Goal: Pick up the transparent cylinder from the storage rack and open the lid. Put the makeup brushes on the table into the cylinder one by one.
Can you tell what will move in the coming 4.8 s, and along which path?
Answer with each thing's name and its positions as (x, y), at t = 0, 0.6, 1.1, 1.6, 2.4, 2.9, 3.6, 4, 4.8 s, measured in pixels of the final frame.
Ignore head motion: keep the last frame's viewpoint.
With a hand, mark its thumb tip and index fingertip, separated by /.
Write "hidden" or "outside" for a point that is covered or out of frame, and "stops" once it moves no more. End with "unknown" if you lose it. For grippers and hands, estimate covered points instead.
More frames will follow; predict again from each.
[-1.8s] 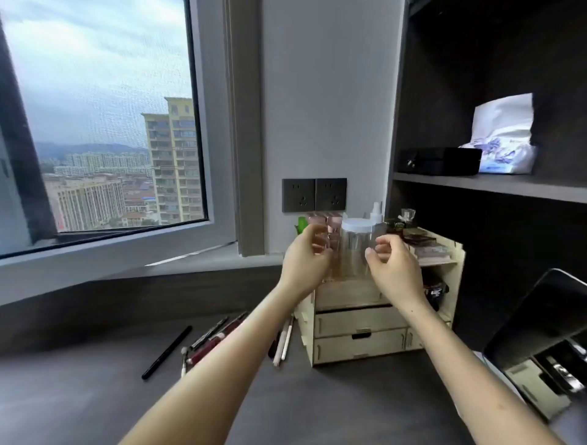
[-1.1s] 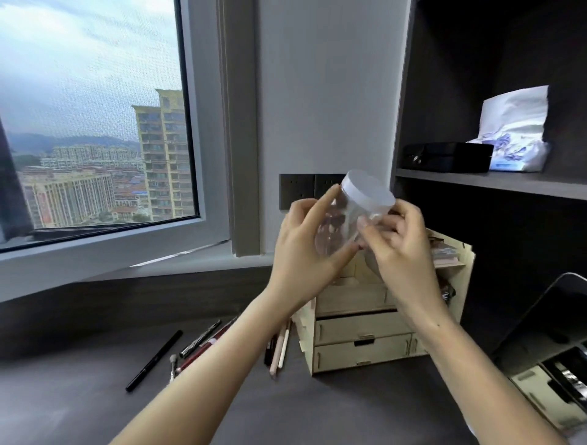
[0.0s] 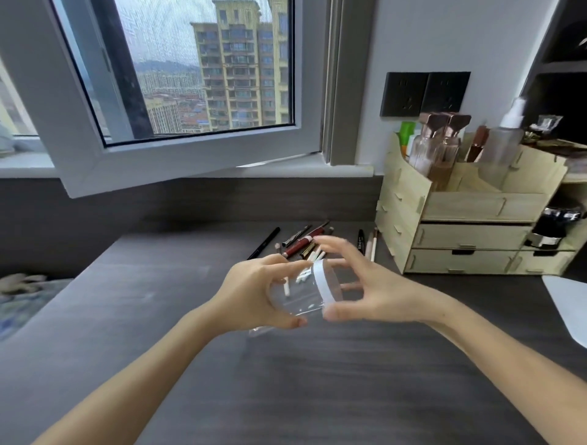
clear plastic cylinder jar: (293, 292) (228, 257) (206, 257) (220, 250) (246, 264) (216, 261) (241, 267) stops
white round lid: (326, 283) (347, 298) (329, 293) stops
white makeup brush with rose-gold ferrule: (283, 262) (283, 262) (283, 262) (287, 274) (246, 273) (228, 262) (238, 268) stops
white makeup brush with rose-gold ferrule: hidden (301, 257) (301, 257) (301, 257) (301, 257) (319, 264) (241, 226) (247, 269) hidden
white makeup brush with rose-gold ferrule: hidden (301, 265) (301, 265) (301, 265) (301, 265) (301, 265) (301, 265) (301, 265) (316, 253)
left hand: (308, 321)/(321, 260) (237, 249)/(219, 234) (230, 258)/(187, 224) (241, 264)/(204, 227) (255, 281)/(231, 235) (239, 265)/(202, 230) (260, 273)/(231, 231) stops
right hand: (316, 304)/(307, 240) (350, 317)/(367, 299) (269, 253)/(284, 251) (285, 256)/(287, 252) (280, 244)/(270, 244) (328, 246)/(333, 250) (245, 202)/(237, 179) (240, 224)/(235, 223) (320, 259)/(317, 263)

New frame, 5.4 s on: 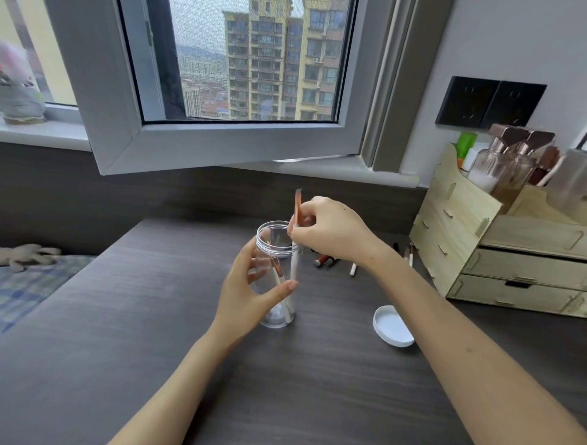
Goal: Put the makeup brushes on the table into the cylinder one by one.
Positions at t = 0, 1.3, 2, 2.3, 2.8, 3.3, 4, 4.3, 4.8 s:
white makeup brush with rose-gold ferrule: (295, 239) (293, 277) (290, 276) (291, 275) (292, 274) hidden hidden hidden hidden
white makeup brush with rose-gold ferrule: (354, 268) (355, 175) hidden hidden hidden hidden hidden hidden hidden
white makeup brush with rose-gold ferrule: (411, 256) hidden hidden (411, 257) (403, 223) (296, 226) hidden hidden hidden
pale pink cosmetic tube: (399, 270) (399, 270) (399, 270) (399, 270) (399, 270) (379, 262) (366, 258) (377, 219) (293, 229)
right hand: (293, 228)/(294, 236) (329, 192)/(327, 200) (381, 226)/(377, 241) (409, 264)/(412, 271) (401, 236)/(395, 238) (289, 229)/(293, 241) (366, 257)/(365, 262) (375, 229)/(370, 230) (282, 231)/(296, 244)

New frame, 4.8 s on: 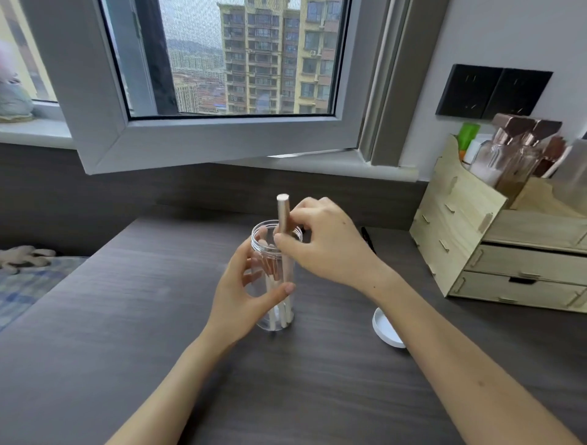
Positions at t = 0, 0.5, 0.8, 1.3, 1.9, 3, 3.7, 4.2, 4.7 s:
pale pink cosmetic tube: (284, 229) (277, 275) (276, 275) (277, 276) hidden hidden hidden hidden hidden
thick black cosmetic pen: (367, 239) (367, 239) (375, 244) (334, 176) (287, 271) (282, 275) hidden hidden hidden
gold cosmetic pencil: (338, 252) (338, 252) (338, 252) (338, 252) (338, 252) (301, 200) (289, 283) stops
red cosmetic pen with silver band: (329, 249) (329, 249) (329, 249) (329, 249) (329, 249) (329, 249) (329, 249) (344, 258) (313, 184)
right hand: (275, 231)/(290, 244) (343, 192)/(332, 205) (371, 248)/(383, 247) (320, 189)/(334, 165) (314, 210)/(304, 209) (292, 208)/(292, 191) (329, 234)/(337, 239) (337, 259)/(341, 259) (294, 195)/(301, 189)

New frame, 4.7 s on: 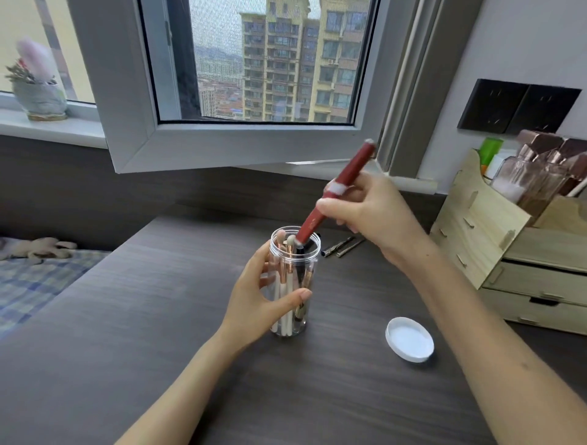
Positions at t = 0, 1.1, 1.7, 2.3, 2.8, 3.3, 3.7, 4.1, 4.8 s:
red cosmetic pen with silver band: (335, 193) (296, 283) (296, 284) (294, 282) (294, 282) (295, 283) (299, 282) (297, 286) (288, 281)
slim silver makeup tool: (335, 248) (359, 259) (326, 229) hidden hidden hidden hidden hidden hidden
slim metallic cosmetic pencil: (350, 247) (350, 247) (350, 247) (350, 247) (336, 254) (306, 243) (299, 227) (278, 290) (275, 284)
left hand: (309, 292)/(286, 236) (308, 292)/(287, 235) (309, 291)/(287, 236) (310, 292)/(286, 235) (308, 290)/(288, 237) (309, 289)/(285, 233) (310, 290)/(285, 237) (308, 293)/(286, 238) (298, 285)/(279, 233)
right hand: (316, 202)/(322, 197) (375, 252)/(371, 250) (347, 207)/(324, 211) (341, 219)/(329, 217) (348, 251)/(346, 246) (332, 229)/(299, 230) (286, 218)/(300, 218) (301, 181)/(295, 211) (336, 249)/(331, 246)

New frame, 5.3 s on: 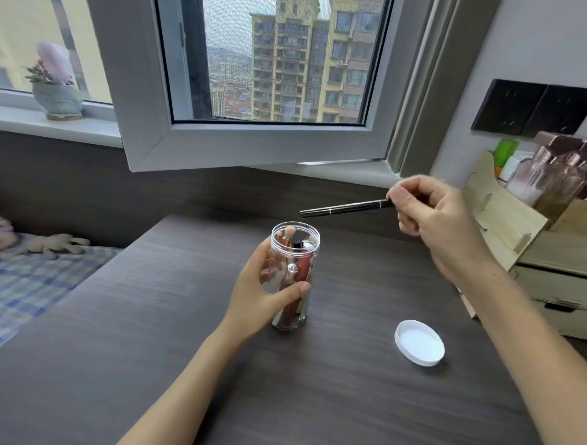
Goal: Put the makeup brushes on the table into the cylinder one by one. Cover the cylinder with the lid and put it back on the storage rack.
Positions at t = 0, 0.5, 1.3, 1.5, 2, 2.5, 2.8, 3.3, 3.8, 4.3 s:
clear plastic cylinder jar: (292, 276) (290, 276) (301, 283) (310, 288) (322, 297) (321, 299) (321, 299) (323, 300) (463, 254) outside
white round lid: (419, 342) (419, 342) (412, 342) (408, 277) (343, 262) (346, 273) (345, 269) (344, 262) (540, 187) outside
red cosmetic pen with silver band: (298, 280) (297, 280) (306, 291) (314, 296) (325, 305) (326, 306) (325, 306) (323, 317) (460, 259) outside
slim metallic cosmetic pencil: (287, 286) (293, 292) (304, 302) (316, 308) hidden hidden hidden hidden hidden hidden
slim black eyeliner pencil: (349, 207) (279, 269) hidden hidden hidden hidden hidden hidden hidden hidden
left hand: (308, 285)/(289, 233) (308, 283)/(286, 232) (319, 292)/(298, 234) (327, 299)/(308, 243) (341, 307)/(320, 257) (343, 307)/(320, 258) (342, 307)/(319, 259) (344, 308)/(320, 257) (482, 261)/(455, 202) (571, 184)/outside
right hand: (387, 187)/(387, 198) (279, 226)/(291, 245) (383, 348)/(376, 311) (393, 274)/(391, 250) (327, 273)/(351, 253) (357, 251)/(347, 211) (338, 242)/(335, 209) (317, 266)/(331, 219) (450, 275)/(481, 204) outside

